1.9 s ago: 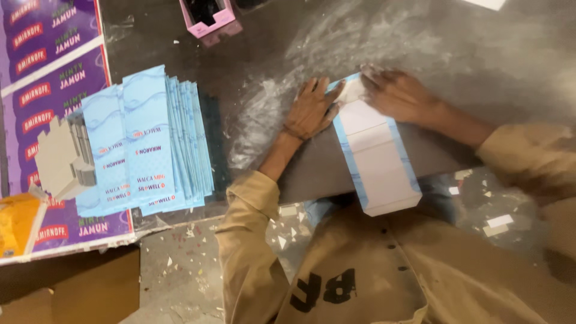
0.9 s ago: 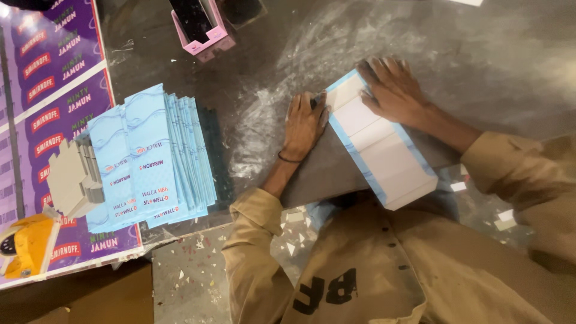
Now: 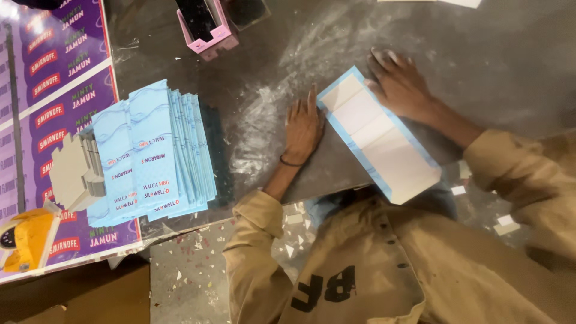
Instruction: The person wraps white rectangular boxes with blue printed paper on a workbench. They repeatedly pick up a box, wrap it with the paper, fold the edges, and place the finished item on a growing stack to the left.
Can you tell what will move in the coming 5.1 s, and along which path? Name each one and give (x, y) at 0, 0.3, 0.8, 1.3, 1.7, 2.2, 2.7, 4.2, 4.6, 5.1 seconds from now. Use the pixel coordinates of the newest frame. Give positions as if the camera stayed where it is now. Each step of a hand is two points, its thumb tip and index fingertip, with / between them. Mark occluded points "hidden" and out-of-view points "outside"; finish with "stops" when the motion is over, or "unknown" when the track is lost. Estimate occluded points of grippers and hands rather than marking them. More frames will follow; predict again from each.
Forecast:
white board with blue paper wrap: (378, 136) (380, 139) (403, 136) (391, 119) (362, 141) (365, 137) (364, 131) stops
left hand: (324, 111)/(313, 87) (319, 115)/(318, 94) (314, 145)/(319, 121) (374, 219)/(382, 187) (338, 99)/(342, 93) (340, 101)/(332, 81) (340, 101)/(332, 80) (335, 100)/(339, 81) (334, 100)/(333, 86) (321, 96)/(323, 76)
right hand: (366, 82)/(372, 56) (445, 110)/(433, 102) (466, 172)/(427, 168) (419, 75)/(410, 69) (384, 97)/(377, 89) (367, 94)/(366, 72) (369, 93)/(365, 70) (350, 105)/(350, 78) (366, 96)/(375, 65) (345, 104)/(355, 74)

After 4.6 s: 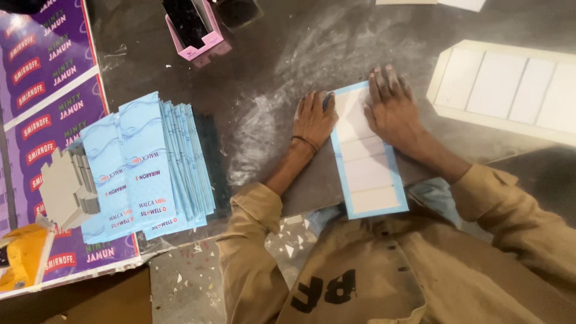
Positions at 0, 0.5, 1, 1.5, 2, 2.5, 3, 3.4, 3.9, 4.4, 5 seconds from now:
white board with blue paper wrap: (366, 150) (367, 149) (352, 160) (337, 204) (154, 163) (147, 165) (153, 181) (161, 197) stops
white board with blue paper wrap: (524, 92) (524, 92) (524, 92) (524, 92) (524, 92) (524, 92) (524, 92) (557, 99) (559, 112) (427, 135) (376, 139)
left hand: (332, 109)/(331, 95) (318, 104)/(320, 84) (328, 129)/(304, 96) (339, 177)/(322, 156) (171, 174)/(132, 164) (178, 182)/(123, 168) (301, 188)/(271, 156) (432, 166)/(437, 127) (500, 101)/(535, 19) (401, 116)/(407, 90) (338, 130)/(333, 110)
right hand: (366, 106)/(374, 74) (344, 115)/(354, 83) (379, 163)/(391, 125) (371, 182)/(373, 160) (355, 177)/(340, 161) (421, 166)/(411, 150) outside outside outside (498, 127)/(508, 114) (401, 111)/(398, 88)

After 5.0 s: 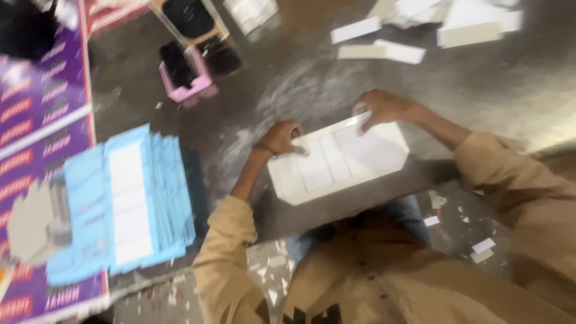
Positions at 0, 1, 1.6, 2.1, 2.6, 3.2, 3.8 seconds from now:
white board with blue paper wrap: (338, 158) (332, 170) (330, 174) (330, 179) (327, 177) (329, 177) (323, 182)
left hand: (307, 154)/(302, 137) (316, 164)/(308, 144) (320, 168)/(310, 143) (318, 179)/(309, 157) (300, 191)/(286, 168) (286, 187)/(283, 165) (283, 193)/(271, 177)
right hand: (359, 135)/(356, 117) (351, 148)/(347, 133) (346, 168)/(333, 134) (346, 170)/(334, 148) (344, 172)/(349, 138) (300, 198)/(297, 169) (336, 171)/(346, 143)

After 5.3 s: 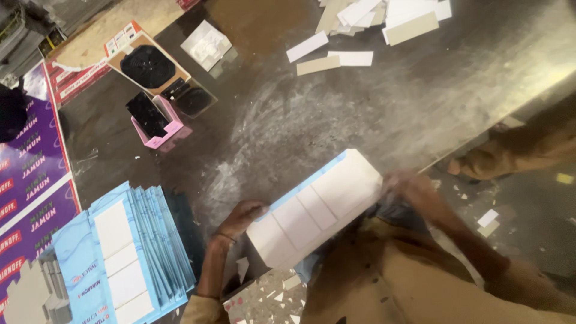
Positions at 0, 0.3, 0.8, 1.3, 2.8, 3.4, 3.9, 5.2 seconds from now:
white board with blue paper wrap: (314, 209) (289, 174) (296, 179) (319, 172) (317, 171) (315, 175) (324, 174) (318, 167)
left hand: (267, 209)/(267, 212) (277, 213)/(276, 211) (307, 210)/(311, 219) (330, 211)/(323, 203) (293, 189)/(280, 172) (293, 195)/(263, 184) (293, 201)/(261, 179) (288, 133)/(282, 123)
right hand: (392, 185)/(384, 186) (354, 208)/(347, 219) (346, 174)/(345, 177) (334, 166)/(328, 155) (336, 160)/(336, 135) (338, 151)/(341, 126) (385, 126)/(386, 105) (323, 156)/(317, 141)

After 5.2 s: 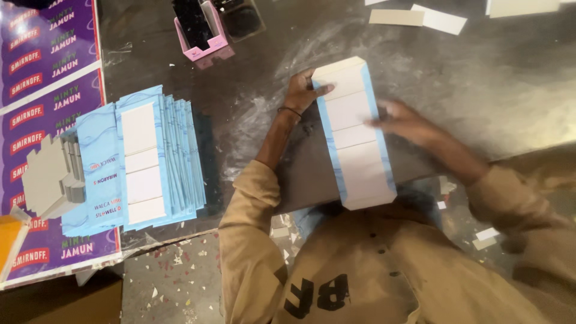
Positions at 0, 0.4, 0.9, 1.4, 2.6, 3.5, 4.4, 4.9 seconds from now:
white board with blue paper wrap: (355, 134) (357, 143) (358, 144) (358, 143) (360, 141) (370, 164) (422, 92) (359, 131)
left hand: (333, 89)/(329, 77) (334, 100)/(325, 83) (334, 101)/(325, 87) (328, 102)/(327, 88) (329, 102)/(332, 81) (352, 169)/(333, 135) (370, 134)/(350, 99) (341, 91)/(338, 75)
right hand: (367, 123)/(363, 105) (357, 96)/(352, 72) (359, 100)/(358, 80) (341, 108)/(343, 82) (358, 67)/(369, 38) (430, 193)/(408, 190) (457, 95)/(466, 88) (361, 84)/(364, 63)

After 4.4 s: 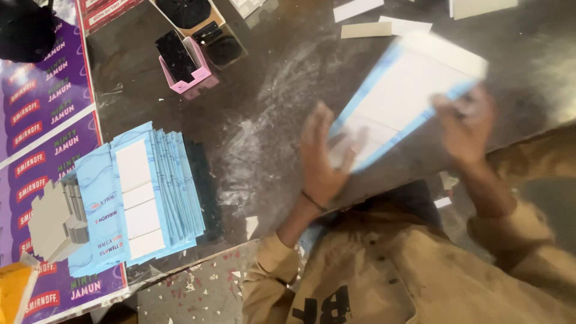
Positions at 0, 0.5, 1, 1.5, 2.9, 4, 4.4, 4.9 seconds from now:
white board with blue paper wrap: (400, 103) (348, 142) (353, 149) (354, 149) (361, 149) (362, 150) (352, 152) (360, 160)
left hand: (355, 148)/(332, 116) (325, 105)/(322, 90) (320, 115)/(314, 92) (315, 117)/(312, 98) (324, 123)/(319, 107) (321, 121)/(319, 104) (316, 122)/(306, 109) (346, 153)/(316, 131)
right hand: (436, 103)/(443, 95) (345, 97)/(345, 76) (344, 105)/(339, 85) (346, 107)/(341, 85) (357, 108)/(355, 88) (330, 127)/(333, 97) (333, 120)/(336, 88) (368, 178)/(380, 144)

